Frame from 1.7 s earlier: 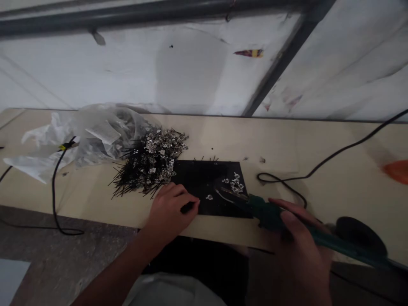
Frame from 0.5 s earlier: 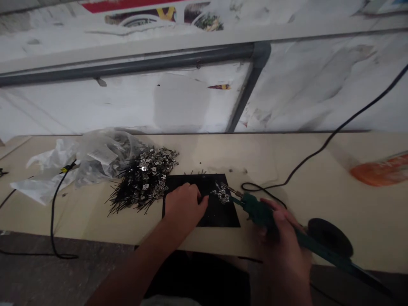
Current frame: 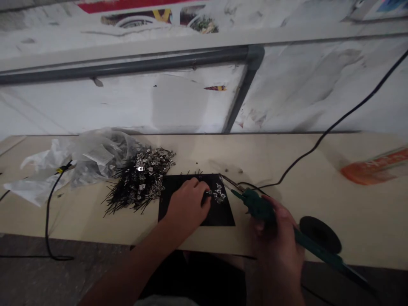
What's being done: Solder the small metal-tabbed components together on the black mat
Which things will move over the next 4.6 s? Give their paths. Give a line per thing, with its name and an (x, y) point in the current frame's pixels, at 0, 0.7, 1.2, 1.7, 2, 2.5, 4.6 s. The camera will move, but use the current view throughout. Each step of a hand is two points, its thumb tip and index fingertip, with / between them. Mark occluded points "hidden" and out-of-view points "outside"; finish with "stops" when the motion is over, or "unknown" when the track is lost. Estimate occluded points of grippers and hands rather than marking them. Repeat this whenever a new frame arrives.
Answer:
green soldering gun: (280, 223) (284, 219) (287, 221) (285, 220) (284, 219) (281, 218) (262, 209)
small cluster of metal tabs: (217, 194) (219, 196) (215, 201) (211, 206) stops
left hand: (205, 197)/(206, 191) (208, 208)/(216, 202) (216, 204)/(218, 204) (200, 210)/(200, 206) (195, 208)/(198, 209) (194, 209)/(196, 211) (163, 200)/(171, 207)
right hand: (278, 205)/(263, 198) (285, 202)/(269, 195) (289, 203)/(272, 195) (283, 204)/(271, 196) (281, 203)/(269, 197) (278, 202)/(267, 196) (268, 203)/(262, 197)

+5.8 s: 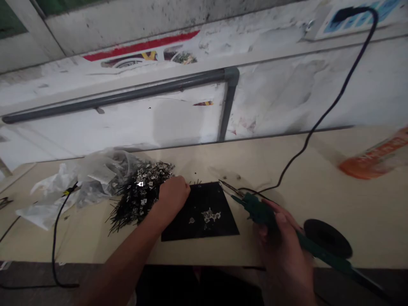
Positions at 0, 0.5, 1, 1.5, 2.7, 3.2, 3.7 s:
green soldering gun: (284, 225) (281, 228) (265, 238) (260, 242) (257, 241) stops
left hand: (186, 184)/(184, 189) (181, 223)/(182, 224) (173, 235)/(179, 232) (178, 230)/(180, 235) stops
right hand: (277, 211)/(263, 202) (268, 212)/(256, 204) (252, 222)/(246, 221) (238, 230)/(233, 224) (236, 231)/(233, 224) stops

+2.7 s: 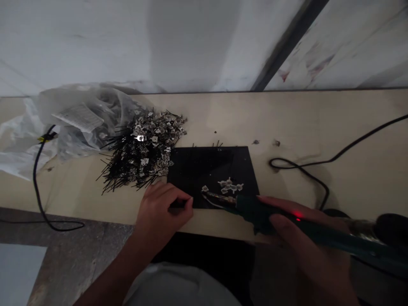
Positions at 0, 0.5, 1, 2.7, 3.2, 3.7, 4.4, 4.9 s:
green soldering gun: (300, 228) (299, 227) (299, 227) hidden (336, 217) (327, 215) (328, 216) (338, 229)
small metal tab: hidden hidden hidden hidden (225, 189) (215, 188) (201, 187) (201, 187)
left hand: (186, 197)/(186, 205) (186, 197)/(186, 204) (186, 196)/(186, 204) (144, 189)/(135, 172) (220, 197)/(217, 197) (198, 187)/(201, 186) (192, 170)/(193, 172) (185, 181)/(185, 184)

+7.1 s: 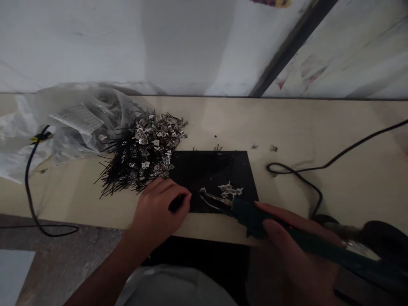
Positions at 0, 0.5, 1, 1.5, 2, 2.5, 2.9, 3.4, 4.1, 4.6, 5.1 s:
green soldering gun: (293, 234) (294, 235) (308, 229) (323, 231) (331, 224) (330, 225) (326, 223) (330, 226) (326, 233) (302, 234) (294, 233)
small metal tab: (203, 190) (203, 190) (203, 190) (129, 202) hidden hidden hidden hidden hidden hidden hidden
small metal tab: hidden hidden hidden hidden (228, 192) (219, 193) (211, 193) (202, 194) stops
left hand: (185, 193)/(187, 197) (185, 193)/(187, 197) (184, 193)/(188, 197) (150, 187)/(149, 175) (223, 196)/(224, 192) (203, 197)/(206, 195) (201, 195)/(203, 195) (194, 174)/(195, 175) (169, 211)/(175, 213) (182, 206)/(188, 207) (185, 201)/(186, 210)
right hand: (259, 214)/(257, 205) (264, 216)/(262, 206) (291, 208)/(279, 197) (299, 208)/(285, 200) (319, 200)/(294, 189) (321, 201)/(295, 189) (314, 201)/(291, 189) (323, 203)/(295, 190) (306, 210)/(291, 198) (269, 213)/(259, 203) (265, 213)/(259, 206)

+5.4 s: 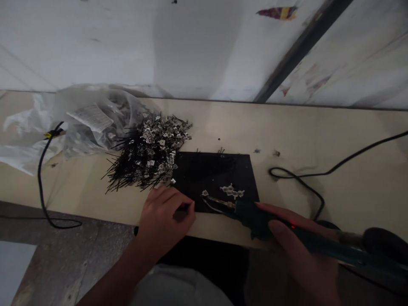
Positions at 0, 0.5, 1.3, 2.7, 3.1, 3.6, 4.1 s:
green soldering gun: (293, 235) (293, 234) (293, 234) hidden (331, 226) (320, 220) (321, 223)
small metal tab: hidden hidden hidden hidden (225, 191) (203, 201) hidden
left hand: (187, 201)/(188, 208) (188, 200)/(188, 207) (188, 200)/(189, 207) (191, 195)/(198, 195) (212, 191)/(215, 191) (199, 202)/(200, 198) (200, 190)/(204, 186)

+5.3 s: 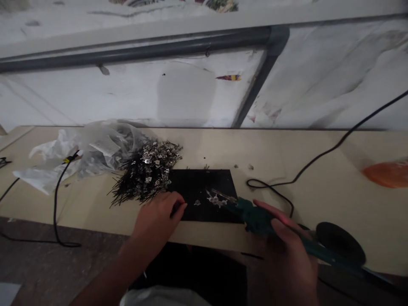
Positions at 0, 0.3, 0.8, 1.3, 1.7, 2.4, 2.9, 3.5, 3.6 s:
green soldering gun: (284, 230) (274, 236) (267, 234) (265, 233) (265, 232) (265, 233) (266, 232) stops
left hand: (180, 204)/(181, 205) (178, 216)/(184, 214) (184, 208)/(184, 214) stops
right hand: (269, 215)/(259, 204) (250, 217)/(243, 213) (244, 219)/(239, 213) (243, 218)/(239, 213) (243, 219)/(239, 213) (242, 218)/(240, 213) stops

